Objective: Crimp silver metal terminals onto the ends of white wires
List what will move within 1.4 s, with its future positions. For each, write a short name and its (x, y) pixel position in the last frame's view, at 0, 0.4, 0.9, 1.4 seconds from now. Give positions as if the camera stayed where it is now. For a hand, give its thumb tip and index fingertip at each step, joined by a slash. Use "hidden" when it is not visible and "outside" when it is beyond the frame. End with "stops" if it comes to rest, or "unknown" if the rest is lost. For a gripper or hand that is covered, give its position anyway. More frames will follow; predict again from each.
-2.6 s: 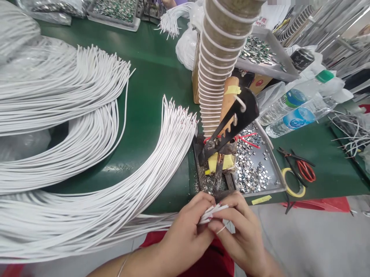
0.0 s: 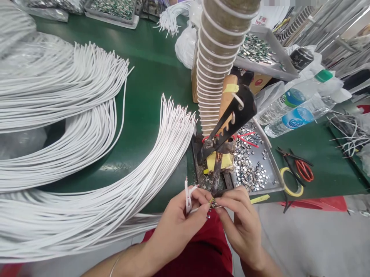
left hand: (212, 204)/(204, 212) (211, 199)/(203, 204) (211, 201)/(204, 204) (211, 206)/(207, 213)
right hand: (221, 204)/(216, 202) (225, 203)/(221, 205) (222, 202)/(219, 203) (226, 207)/(225, 204)

